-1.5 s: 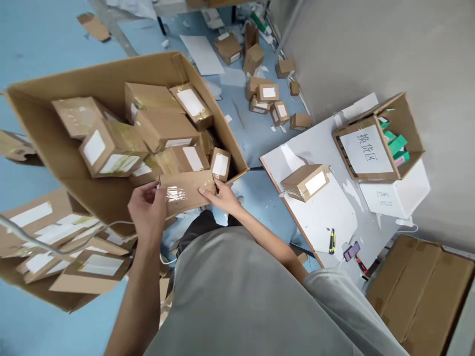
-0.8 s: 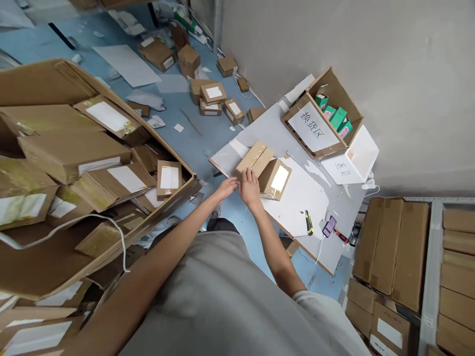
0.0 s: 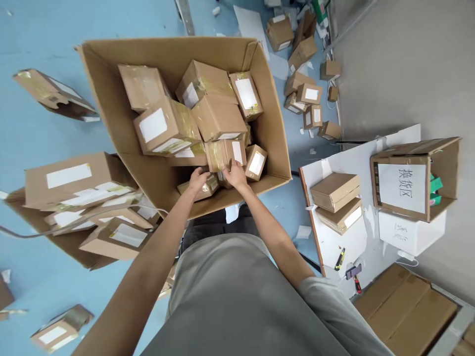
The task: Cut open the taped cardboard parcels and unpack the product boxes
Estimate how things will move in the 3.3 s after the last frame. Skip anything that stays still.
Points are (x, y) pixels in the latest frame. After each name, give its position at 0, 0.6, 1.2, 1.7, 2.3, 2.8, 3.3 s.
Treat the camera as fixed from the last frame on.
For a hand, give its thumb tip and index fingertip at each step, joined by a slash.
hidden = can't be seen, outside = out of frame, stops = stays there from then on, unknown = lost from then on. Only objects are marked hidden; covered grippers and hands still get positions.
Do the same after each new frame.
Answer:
yellow-taped cardboard parcel with white labels: (225, 154) (240, 158) (333, 165) (321, 173) stops
taped cardboard parcel with white label: (219, 119) (219, 119) (219, 119) (219, 119) (218, 123) (223, 128) (243, 137)
left hand: (215, 170)/(210, 168) (238, 180)/(235, 172) (310, 178)/(310, 171) (305, 193)/(303, 186) (194, 171)/(194, 166) (222, 151)/(214, 144) (241, 158)/(227, 143)
right hand: (225, 166)/(231, 159) (257, 172)/(258, 157) (327, 192)/(326, 181) (306, 199)/(307, 191) (218, 147)/(224, 140) (237, 140)/(240, 133) (247, 159)/(255, 140)

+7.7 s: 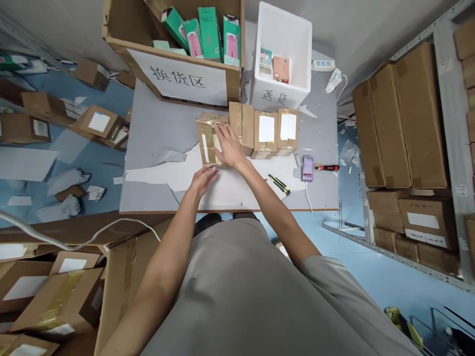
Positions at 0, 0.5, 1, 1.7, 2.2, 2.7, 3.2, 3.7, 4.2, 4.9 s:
taped cardboard parcel with plain top: (241, 127) (241, 127) (241, 127) (241, 127) (241, 127) (241, 127) (241, 127) (241, 127) (251, 125) (251, 125)
yellow-taped cardboard parcel with white labels: (213, 139) (200, 174) (210, 200) (224, 192) (207, 189) (225, 185) (230, 181) (230, 181) (230, 181) (224, 182)
taped cardboard parcel with white label: (265, 133) (265, 133) (265, 133) (265, 133) (265, 133) (265, 133) (265, 133) (266, 132) (274, 130) (274, 130)
yellow and black utility knife: (280, 184) (280, 184) (280, 184) (280, 184) (280, 184) (280, 184) (280, 184) (280, 184) (280, 184) (253, 184)
left hand: (218, 168)/(212, 166) (188, 188)/(185, 188) (195, 200)/(194, 198) (211, 202)/(209, 193) (182, 193)/(181, 197) (201, 187)/(199, 187) (223, 146)/(210, 139) (241, 140)/(231, 137) (243, 147)/(231, 138) (204, 189)/(201, 184)
right hand: (214, 146)/(213, 124) (215, 168)/(219, 161) (232, 200)/(237, 201) (247, 192)/(252, 196) (194, 206)/(190, 197) (243, 185)/(241, 184) (283, 149)/(289, 149) (286, 141)/(287, 140) unknown

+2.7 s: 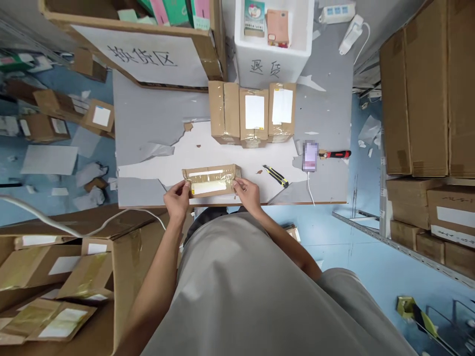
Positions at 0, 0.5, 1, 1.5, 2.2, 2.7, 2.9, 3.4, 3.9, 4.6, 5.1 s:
taped cardboard parcel with plain top: (225, 112) (225, 112) (226, 112) (239, 110) stops
yellow-taped cardboard parcel with white labels: (212, 181) (218, 176) (218, 176) (218, 176) (211, 178) (196, 185) (198, 186) (198, 188) (199, 188) (209, 188) (213, 187)
taped cardboard parcel with white label: (254, 116) (254, 116) (256, 117) (266, 115) stops
taped cardboard parcel with white label: (281, 111) (281, 111) (285, 111) (294, 109) stops
yellow and black utility knife: (276, 176) (276, 176) (276, 176) (276, 176) (243, 179) (204, 182) (188, 192) (188, 189) (197, 188) (244, 183) (255, 183)
left hand: (189, 183)/(188, 182) (207, 138)/(195, 130) (227, 128)/(219, 125) (230, 136)/(219, 126) (191, 185)/(189, 179) (182, 192)/(187, 185) (184, 193)/(189, 186) (187, 193)/(190, 184) (185, 192)/(189, 184) (188, 191)/(191, 184) (191, 190)/(195, 183)
right hand: (232, 181)/(232, 179) (278, 137)/(288, 135) (281, 127)/(285, 125) unknown

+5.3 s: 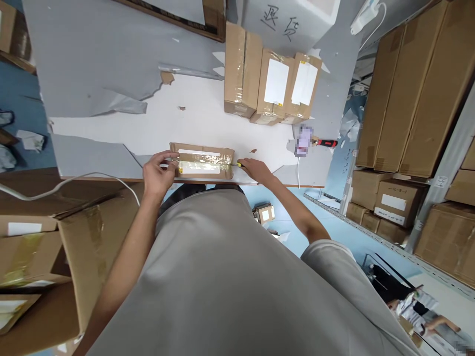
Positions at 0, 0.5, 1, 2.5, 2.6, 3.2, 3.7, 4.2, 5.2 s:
yellow-taped cardboard parcel with white labels: (202, 162) (182, 162) (206, 159) (198, 162) (199, 161) (202, 162) (195, 164) (189, 161) (191, 162)
yellow and black utility knife: (246, 165) (225, 167) (228, 163) (165, 179) (163, 178) (185, 185) (203, 191) (223, 169) (222, 174)
left hand: (175, 163)/(178, 156) (151, 161)/(149, 155) (182, 161)/(180, 155) (175, 151)/(178, 146) (174, 151)/(178, 147) (176, 151)/(180, 148) (173, 153)/(177, 145) (209, 166)/(214, 154) (212, 167)/(219, 154)
right hand: (241, 166)/(238, 165) (226, 161)/(222, 158) (228, 164)/(227, 153) (173, 183)/(180, 182) (172, 184)/(179, 181) unknown

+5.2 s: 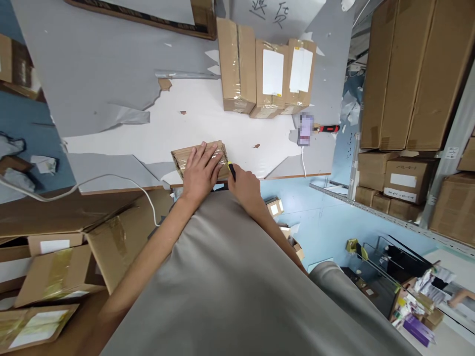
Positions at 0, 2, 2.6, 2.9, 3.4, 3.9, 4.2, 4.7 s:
yellow-taped cardboard parcel with white labels: (200, 162) (189, 163) (217, 161) stops
yellow and black utility knife: (232, 170) (231, 162) (215, 166) (208, 167) (203, 165) (258, 162) (261, 160) (257, 162)
left hand: (220, 165)/(225, 152) (173, 176)/(161, 164) (197, 169)/(195, 160) stops
right hand: (230, 174)/(231, 169) (227, 158)/(226, 159) (217, 168)/(213, 161) (216, 167)/(210, 164) (212, 167)/(205, 165) (253, 163)/(248, 163) (258, 165)/(251, 163) (262, 162)/(251, 160)

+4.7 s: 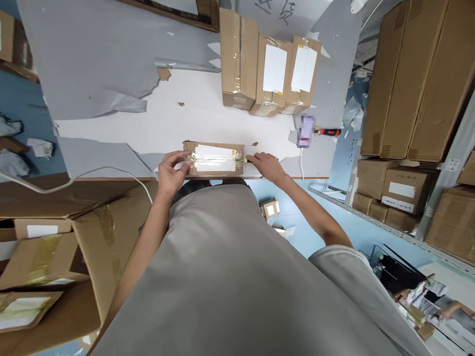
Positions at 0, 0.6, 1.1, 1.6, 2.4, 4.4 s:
yellow-taped cardboard parcel with white labels: (214, 159) (191, 163) (182, 156) (189, 158) (198, 159) (167, 170)
yellow and black utility knife: (254, 160) (230, 157) (216, 151) (188, 173) hidden hidden
left hand: (191, 161)/(190, 154) (161, 159)/(154, 151) (155, 147)/(158, 138) (171, 150)/(172, 146) (196, 186)/(180, 138) (205, 179)/(203, 154)
right hand: (258, 161)/(248, 158) (227, 157)/(224, 156) (207, 152)/(208, 149) (183, 176)/(189, 163) unknown

